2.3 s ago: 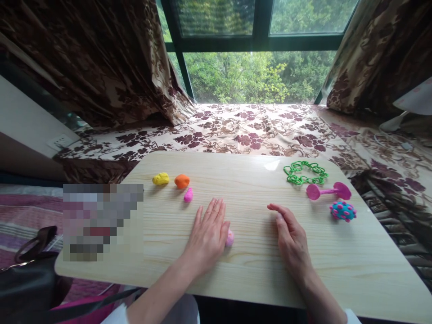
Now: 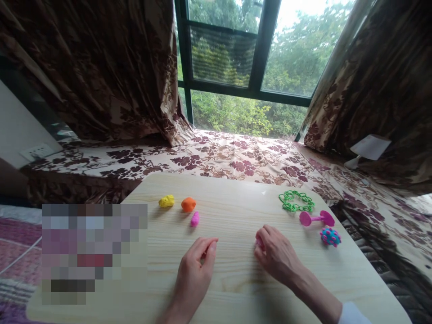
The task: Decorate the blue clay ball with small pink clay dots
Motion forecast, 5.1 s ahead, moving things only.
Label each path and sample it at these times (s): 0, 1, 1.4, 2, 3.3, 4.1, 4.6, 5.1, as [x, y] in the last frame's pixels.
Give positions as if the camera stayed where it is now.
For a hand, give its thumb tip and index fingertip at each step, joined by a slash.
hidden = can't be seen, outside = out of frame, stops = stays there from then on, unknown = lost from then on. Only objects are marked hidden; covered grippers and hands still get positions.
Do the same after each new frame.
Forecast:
light pink clay lump: [259, 241] hidden hidden hidden hidden hidden hidden [266, 268]
left hand: [217, 247]/[221, 240] [214, 251]/[218, 240] [214, 251]/[218, 240] [214, 251]/[218, 241] [211, 250]/[212, 240] [214, 252]/[220, 240] [213, 251]/[217, 238] [225, 256]/[228, 244]
right hand: [262, 245]/[259, 245] [234, 224]/[237, 208] [231, 260]/[227, 237] [241, 265]/[234, 242] [233, 253]/[229, 233] [230, 225]/[230, 208] [223, 237]/[220, 220] [271, 270]/[263, 251]

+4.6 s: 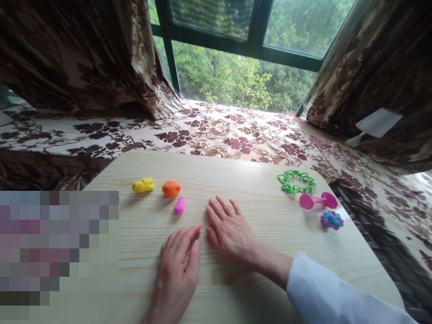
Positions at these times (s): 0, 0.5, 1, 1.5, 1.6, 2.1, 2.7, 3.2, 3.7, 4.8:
light pink clay lump: hidden [260, 258] [245, 249] [242, 256] [242, 259] [248, 273] [244, 272] [240, 263] [245, 263] [141, 211]
orange clay lump: [171, 189] [171, 189] [171, 189] [171, 189] [171, 189] [171, 189] [171, 189] [171, 189] [171, 189] [161, 192]
left hand: [198, 246]/[203, 231] [213, 253]/[216, 239] [244, 261]/[249, 243] [250, 265]/[248, 246] [253, 267]/[252, 245] [260, 279]/[267, 272] [250, 276]/[261, 267] [237, 263]/[248, 275] [243, 265]/[250, 281] [137, 216]/[139, 200]
right hand: [211, 229]/[208, 208] [267, 262]/[259, 242] [266, 248]/[242, 248] [257, 277]/[253, 250] [255, 284]/[250, 266] [259, 277]/[252, 281] [254, 292]/[246, 284] [251, 285]/[242, 255] [250, 279]/[242, 284] [151, 200]/[149, 185]

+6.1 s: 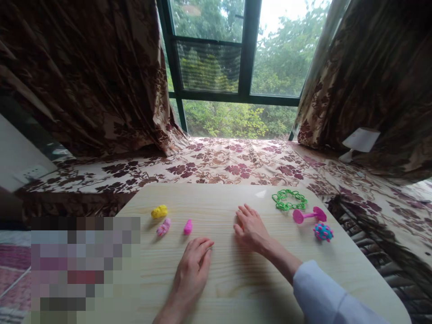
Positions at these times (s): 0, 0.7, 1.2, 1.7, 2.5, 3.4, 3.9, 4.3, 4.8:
left hand: [210, 252]/[215, 244] [210, 252]/[214, 243] [211, 253]/[213, 244] [210, 252]/[213, 244] [211, 248]/[216, 238] [215, 222]/[226, 213] [200, 231]/[206, 216] [184, 254]/[190, 236] [184, 252]/[192, 237]
right hand: [236, 228]/[235, 217] [252, 253]/[244, 234] [254, 244]/[248, 227] [253, 240]/[246, 226] [241, 275]/[232, 250] [214, 280]/[211, 247] [233, 248]/[226, 235] [218, 239]/[222, 220] [211, 255]/[212, 230]

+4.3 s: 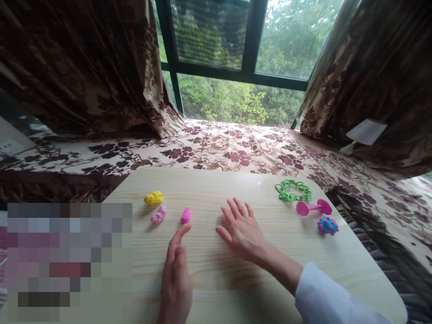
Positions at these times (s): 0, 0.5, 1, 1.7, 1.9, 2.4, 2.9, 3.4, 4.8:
right hand: [218, 230]/[222, 210] [211, 247]/[211, 220] [205, 269]/[202, 236] [210, 228]/[213, 208] [206, 242]/[206, 217] [211, 222]/[212, 204] [206, 233]/[207, 212] [199, 260]/[195, 229] [199, 245]/[199, 219]

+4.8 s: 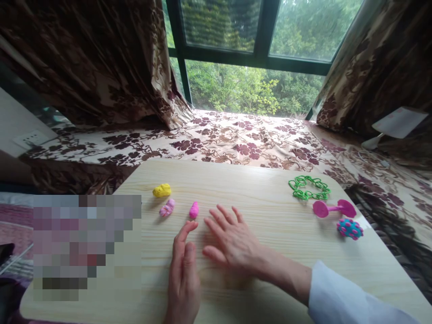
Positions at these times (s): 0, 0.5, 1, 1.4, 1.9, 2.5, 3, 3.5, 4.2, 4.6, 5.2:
orange clay lump: hidden hidden [229, 225] [227, 225] hidden hidden hidden [231, 251] [257, 245] [251, 250] [241, 260]
left hand: [192, 242]/[195, 223] [191, 244]/[196, 224] [191, 244]/[196, 224] [192, 244]/[196, 224] [191, 245]/[196, 224] [193, 243]/[197, 224] [190, 245]/[195, 226] [197, 246]/[199, 228] [261, 225]/[257, 204] unknown
right hand: [209, 242]/[208, 214] [208, 246]/[207, 217] [217, 219]/[219, 198] [215, 221]/[218, 199] [213, 234]/[210, 213] [212, 238]/[210, 214] [211, 266]/[209, 233] [234, 280]/[224, 237] [309, 261]/[307, 240] [308, 263]/[304, 243] [310, 267]/[304, 244]

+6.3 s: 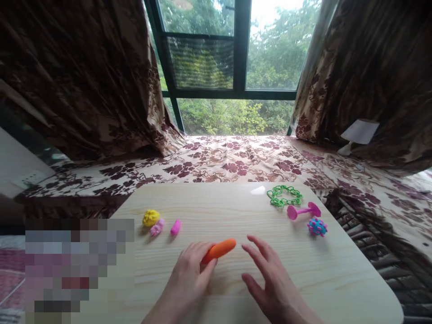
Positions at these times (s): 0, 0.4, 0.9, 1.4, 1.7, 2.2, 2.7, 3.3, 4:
orange clay lump: [219, 250] [214, 270] [213, 276] [211, 290] [215, 254] [256, 240] [233, 255] [232, 246] [223, 261]
orange clay piece with thin tail: hidden hidden hidden hidden hidden [183, 260] [183, 253] [181, 241] [177, 245]
left hand: [213, 261]/[219, 246] [214, 273]/[222, 263] [215, 273]/[217, 285] [197, 279]/[206, 291] [175, 259]/[184, 266] [191, 260]/[192, 251] [193, 251]/[192, 243] [192, 249]/[194, 234] [221, 266]/[221, 249]
right hand: [253, 275]/[246, 247] [225, 280]/[214, 265] [219, 287]/[213, 282] [234, 279]/[223, 282] [266, 248]/[253, 246] [262, 238]/[257, 225] [239, 245]/[232, 242] [234, 247]/[229, 241] [229, 261]/[226, 254]

